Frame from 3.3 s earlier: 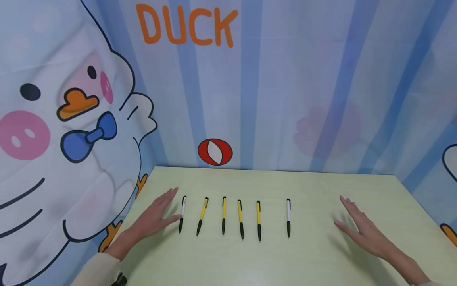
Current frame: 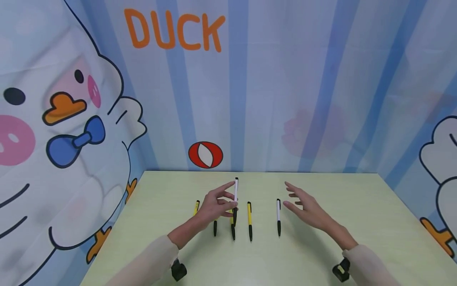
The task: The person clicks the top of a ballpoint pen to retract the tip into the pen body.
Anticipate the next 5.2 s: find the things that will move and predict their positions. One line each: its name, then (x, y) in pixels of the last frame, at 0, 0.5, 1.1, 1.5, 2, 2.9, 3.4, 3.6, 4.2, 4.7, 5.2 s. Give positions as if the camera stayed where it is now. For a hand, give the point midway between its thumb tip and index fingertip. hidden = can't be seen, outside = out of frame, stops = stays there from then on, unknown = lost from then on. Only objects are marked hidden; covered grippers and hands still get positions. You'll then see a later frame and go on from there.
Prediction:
white ballpoint pen: (236, 201) (246, 203) (251, 205) (253, 206) (253, 207) (236, 201) (206, 201) (194, 200) (167, 209) (163, 220) (161, 219)
left hand: (235, 188) (244, 190) (248, 192) (251, 194) (251, 196) (237, 191) (209, 191) (197, 191) (174, 200) (171, 210) (172, 205)
right hand: (279, 188) (260, 190) (251, 196) (251, 198) (250, 200) (259, 195) (268, 196) (269, 195) (272, 197) (278, 199) (285, 200)

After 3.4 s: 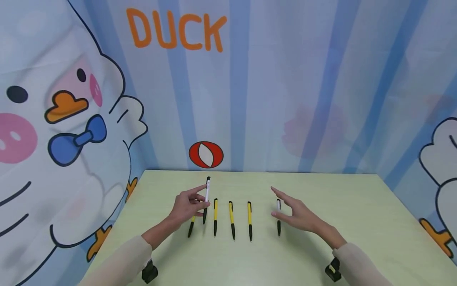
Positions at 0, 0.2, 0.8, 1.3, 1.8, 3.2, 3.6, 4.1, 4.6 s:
white ballpoint pen: (206, 200) (195, 199) (167, 207) (163, 218) stops
yellow ballpoint pen: (193, 221) (193, 221) (193, 221) (193, 221) (193, 221) (193, 215) (210, 210) (235, 208) (253, 212)
left hand: (210, 191) (197, 190) (174, 199) (171, 210) (172, 204) (199, 205) (215, 199) (235, 197) (249, 199)
right hand: (268, 196) (269, 195) (272, 197) (278, 199) (285, 200) (282, 203) (279, 200) (263, 196) (254, 198)

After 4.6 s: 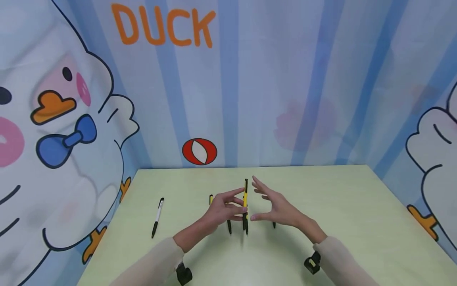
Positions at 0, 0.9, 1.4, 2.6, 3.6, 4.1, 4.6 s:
yellow ballpoint pen: (245, 203) (246, 201) (247, 201) (208, 203) (180, 212) stops
left hand: (244, 193) (245, 192) (246, 194) (210, 195) (185, 206) (185, 209) (197, 201)
right hand: (249, 193) (244, 192) (246, 194) (268, 192) (276, 194) (278, 196) (281, 197)

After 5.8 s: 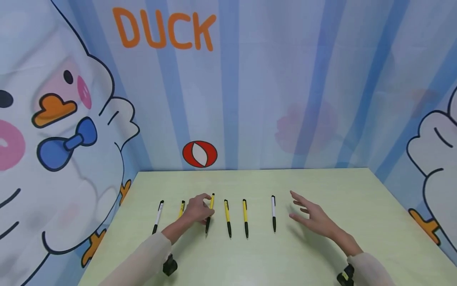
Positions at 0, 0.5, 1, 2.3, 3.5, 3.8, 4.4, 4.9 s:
yellow ballpoint pen: (210, 213) (216, 212) (234, 209) (251, 213) (225, 211) (215, 213) (203, 219) (203, 219)
left hand: (213, 201) (219, 200) (234, 198) (249, 199) (226, 199) (219, 201) (208, 208) (210, 207)
right hand: (284, 198) (281, 197) (268, 196) (248, 203) (257, 195) (264, 193) (272, 196) (275, 197)

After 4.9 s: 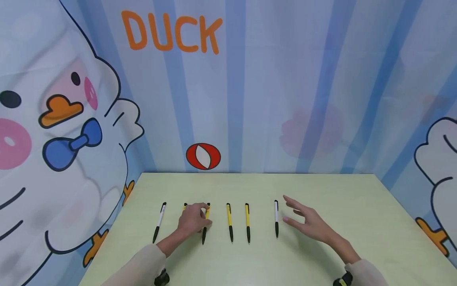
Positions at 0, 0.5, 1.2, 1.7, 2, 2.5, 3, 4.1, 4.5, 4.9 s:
yellow ballpoint pen: (206, 223) (202, 214) stops
yellow ballpoint pen: (230, 222) (230, 222) (229, 223) (230, 220) (234, 218) (245, 223) (249, 222) (245, 223) (236, 221) (231, 219)
left hand: (213, 210) (232, 208) (231, 208) (232, 206) (235, 203) (247, 206) (250, 205) (247, 209) (238, 206) (232, 206)
right hand: (278, 202) (276, 203) (275, 205) (273, 204) (267, 205) (251, 207) (248, 208) (250, 208) (264, 205) (273, 205)

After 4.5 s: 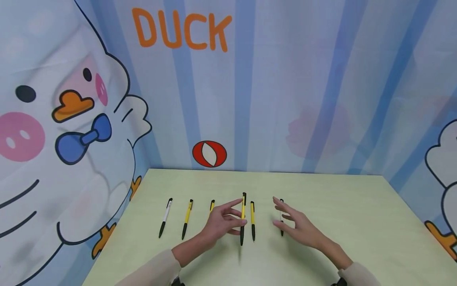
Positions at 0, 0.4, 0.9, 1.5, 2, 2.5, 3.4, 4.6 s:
yellow ballpoint pen: (243, 218) (237, 217) (235, 215) (235, 220) (236, 220) (235, 232) stops
left hand: (243, 204) (238, 204) (236, 203) (237, 208) (237, 207) (250, 205) stops
right hand: (270, 204) (279, 205) (285, 204) (287, 206) (286, 206) (287, 202) (284, 203) (258, 202)

